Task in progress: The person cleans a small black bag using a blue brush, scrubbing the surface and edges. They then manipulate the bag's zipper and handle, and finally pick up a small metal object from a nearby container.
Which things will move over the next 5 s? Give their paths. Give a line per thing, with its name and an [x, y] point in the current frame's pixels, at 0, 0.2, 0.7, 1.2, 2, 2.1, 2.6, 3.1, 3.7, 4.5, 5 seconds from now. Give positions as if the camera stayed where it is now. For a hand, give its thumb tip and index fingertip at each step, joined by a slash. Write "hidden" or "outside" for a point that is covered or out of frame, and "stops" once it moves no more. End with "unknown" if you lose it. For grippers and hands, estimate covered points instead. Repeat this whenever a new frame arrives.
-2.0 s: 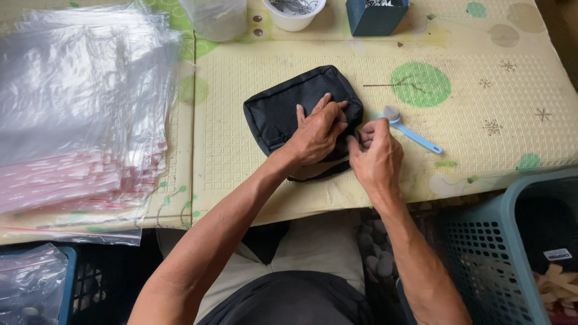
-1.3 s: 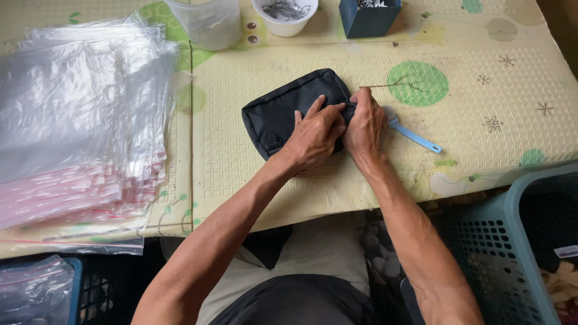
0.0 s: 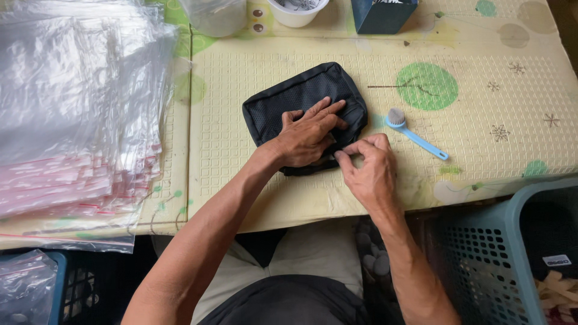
black zippered pouch: [304, 117] [306, 118] [306, 118] [304, 118] [302, 119] [302, 120] [302, 121] [302, 121] [300, 119] [292, 126] [292, 125]
left hand: [331, 141]/[342, 130] [330, 144]/[344, 131] [329, 156]/[332, 142] [330, 154]/[335, 140] [328, 157]/[335, 140] [330, 154]/[335, 137] [344, 148]/[346, 135] [343, 151]/[348, 144] [336, 148]/[330, 145] [306, 139]/[304, 109] [302, 142]/[300, 108]
right hand: [337, 152]/[345, 152] [335, 156]/[348, 146] [336, 150]/[341, 152] [349, 135]/[354, 134] [367, 133]/[374, 128] [357, 136]/[372, 129] [368, 139]/[368, 131] [361, 130]/[361, 122] [346, 143]/[359, 137] [313, 125]/[311, 102] [306, 132]/[309, 108]

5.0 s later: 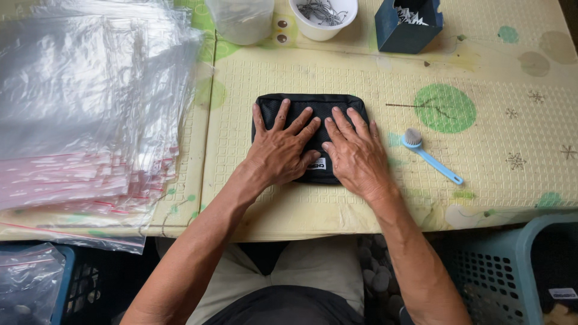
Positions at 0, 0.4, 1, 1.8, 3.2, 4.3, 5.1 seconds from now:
left hand: [318, 155]/[318, 121] [318, 155]/[318, 120] [340, 135]/[337, 116] [338, 114]/[336, 109] [313, 65]/[300, 62] [318, 65]/[299, 61] [312, 67]/[295, 67]
right hand: [323, 145]/[327, 122] [367, 128]/[353, 112] [358, 71]/[354, 61] [352, 2]/[344, 6] [326, 75]/[328, 66] [321, 63]/[310, 74] [320, 67]/[317, 64]

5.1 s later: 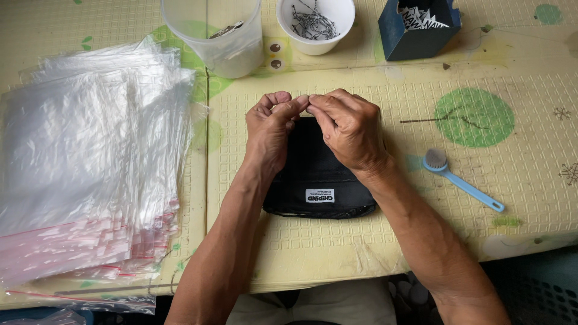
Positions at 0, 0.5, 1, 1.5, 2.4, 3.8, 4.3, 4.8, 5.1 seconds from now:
small metal ball chain: [308, 103] [315, 102] [313, 104] [320, 107] [369, 200] [369, 212] [372, 208] stops
left hand: [305, 99]/[287, 99] [305, 99]/[285, 91] [307, 100]/[290, 91] [310, 102]/[292, 92] [359, 218]/[362, 210] [356, 197]/[362, 194] [363, 207]/[362, 204] [355, 202]/[361, 195] [354, 200]/[358, 197]
right hand: [312, 101]/[307, 99] [317, 98]/[315, 101] [313, 100]/[312, 103] [316, 101]/[315, 106] [375, 200]/[371, 202] [375, 207]/[375, 211] stops

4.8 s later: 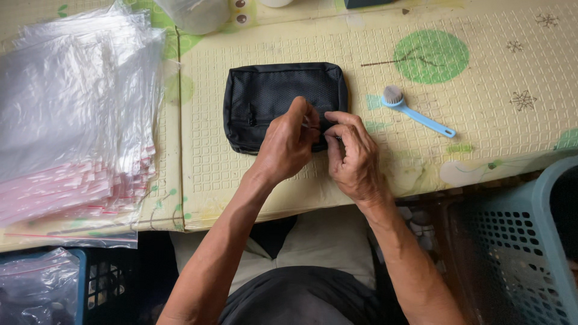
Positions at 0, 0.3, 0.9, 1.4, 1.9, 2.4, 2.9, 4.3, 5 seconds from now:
left hand: [311, 131]/[315, 123] [311, 131]/[313, 126] [316, 139]/[311, 132] [317, 141]/[315, 129] [314, 144]/[312, 134] [311, 139]/[308, 130] [310, 137]/[307, 128] [312, 135]/[301, 117] [312, 149]/[308, 123]
right hand: [328, 133]/[327, 136] [329, 132]/[328, 135] [326, 133]/[325, 140] [321, 136]/[323, 142] [326, 135]/[323, 142] [323, 135]/[324, 140] [321, 136]/[321, 142] [316, 141]/[318, 142] [320, 139]/[320, 139]

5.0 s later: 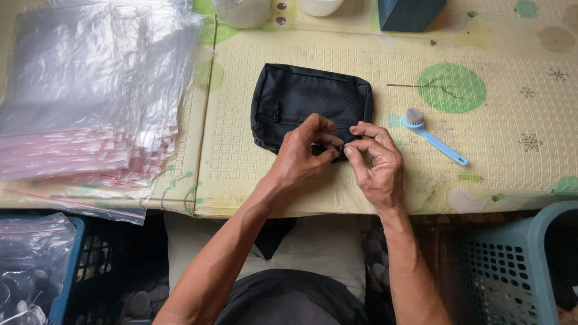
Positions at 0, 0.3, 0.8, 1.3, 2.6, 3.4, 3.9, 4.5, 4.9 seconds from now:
small metal ball chain: [344, 147] [343, 149] [351, 158] [356, 153] [350, 156] [353, 156] [354, 157] [352, 160] [346, 157]
left hand: [336, 155]/[335, 129] [336, 154]/[336, 131] [337, 153]/[334, 135] [335, 150]/[333, 136] [336, 151]/[332, 139] [337, 151]/[334, 140] [336, 150]/[336, 143] stops
right hand: [347, 146]/[347, 146] [338, 150]/[346, 147] [343, 162]/[350, 148] [363, 150]/[364, 153] [344, 152]/[344, 151] [349, 155]/[352, 150] [354, 156]/[352, 152] [347, 155]/[345, 154] [346, 160]/[345, 155]

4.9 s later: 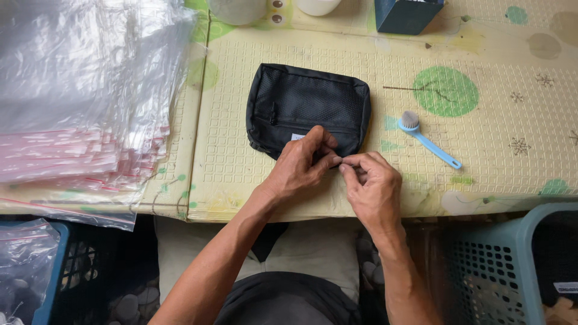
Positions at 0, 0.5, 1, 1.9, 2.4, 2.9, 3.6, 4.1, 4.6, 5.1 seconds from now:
small metal ball chain: [344, 162] [343, 161] [344, 162] [344, 164] [355, 168] [344, 163] [349, 167] [339, 161] [339, 160] [348, 168]

